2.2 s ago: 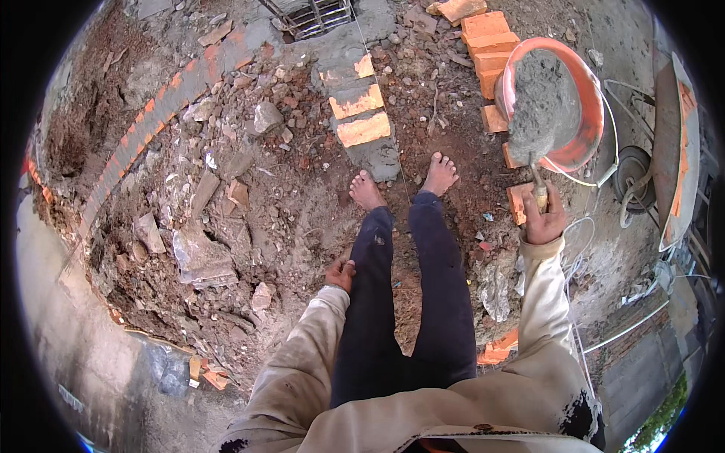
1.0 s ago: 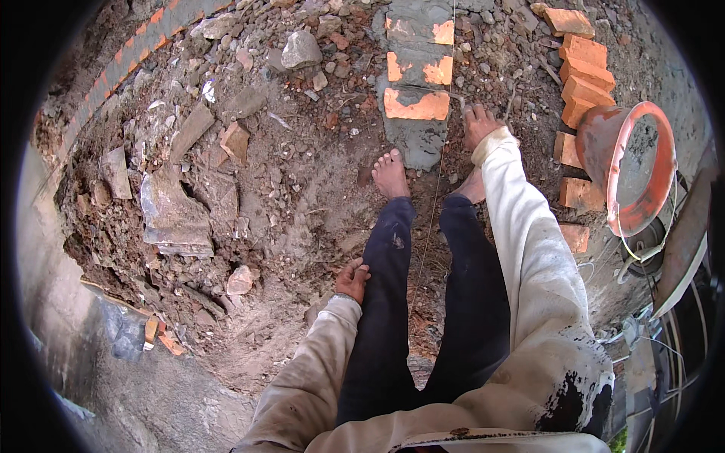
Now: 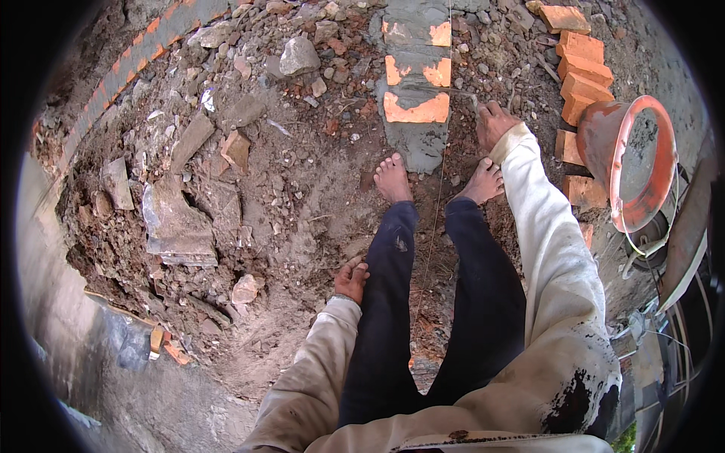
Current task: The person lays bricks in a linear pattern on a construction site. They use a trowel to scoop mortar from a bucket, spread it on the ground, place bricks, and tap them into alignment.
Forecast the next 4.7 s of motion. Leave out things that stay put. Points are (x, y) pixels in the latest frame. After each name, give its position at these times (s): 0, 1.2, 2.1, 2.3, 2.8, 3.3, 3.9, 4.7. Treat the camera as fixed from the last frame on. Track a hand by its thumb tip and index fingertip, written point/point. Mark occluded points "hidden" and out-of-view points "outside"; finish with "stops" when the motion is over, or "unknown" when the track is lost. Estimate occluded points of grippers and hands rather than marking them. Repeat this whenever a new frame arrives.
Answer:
steel masonry trowel with wooden handle: (445, 92) (450, 101) (431, 136) (433, 115) (425, 108) (447, 77) (434, 58) (444, 88)
right hand: (487, 123)/(484, 105) (462, 149)/(470, 135) (431, 152)/(431, 157) (425, 145)/(430, 146) (436, 135)/(438, 140) (463, 106)/(474, 105) (457, 92)/(465, 82) (452, 127)/(463, 123)

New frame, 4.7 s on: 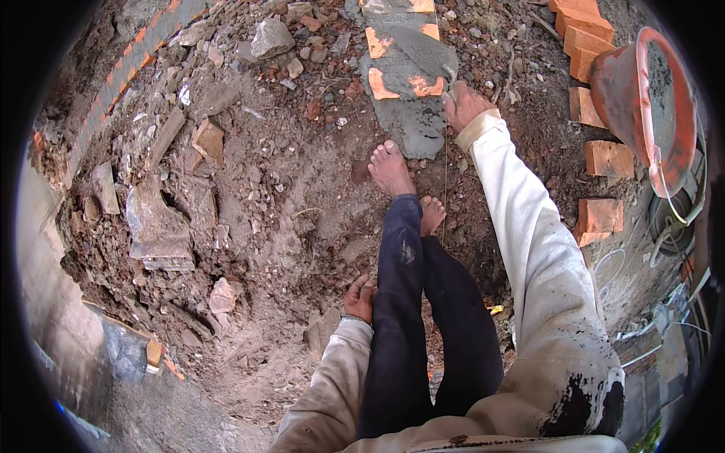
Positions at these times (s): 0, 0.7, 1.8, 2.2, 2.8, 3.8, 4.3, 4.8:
steel masonry trowel with wooden handle: (433, 58) (444, 90) (468, 78) (465, 103) (435, 150) (636, 225) (644, 118) (657, 126)
left hand: (368, 283)/(366, 274) (370, 284)/(368, 276) (369, 279)/(366, 271) (365, 281)/(362, 273) (357, 285)/(355, 276) (361, 283)/(358, 271) (393, 233)/(386, 216) (353, 266)/(349, 253)
right hand: (448, 101)/(459, 96) (451, 115)/(461, 122) (454, 128)/(468, 120) (463, 153)/(474, 147) (429, 176)/(438, 175) (614, 298)/(629, 279) (654, 159)/(657, 161) (667, 154)/(656, 154)

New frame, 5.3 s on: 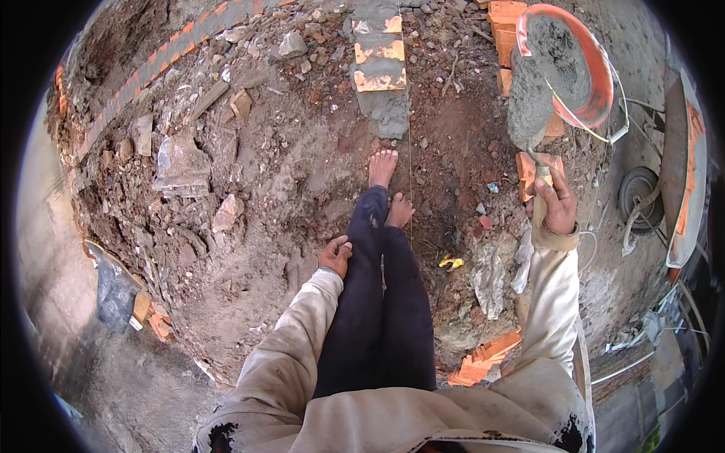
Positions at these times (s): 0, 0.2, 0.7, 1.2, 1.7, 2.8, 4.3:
steel masonry trowel with wooden handle: (529, 119) (467, 152) (404, 133) (390, 124) (402, 139) (402, 200) (409, 192)
left hand: (349, 241)/(346, 233) (352, 242)/(350, 234) (360, 275)/(359, 269) (359, 291)/(358, 287) (363, 301)/(363, 296) (356, 307)/(356, 302) (348, 306)/(348, 301)
right hand: (542, 180)/(542, 167) (480, 209)/(482, 194) (399, 173)/(412, 155) (399, 150)/(408, 140) (429, 178)/(428, 159) (417, 207)/(420, 195) (418, 219)/(419, 201)

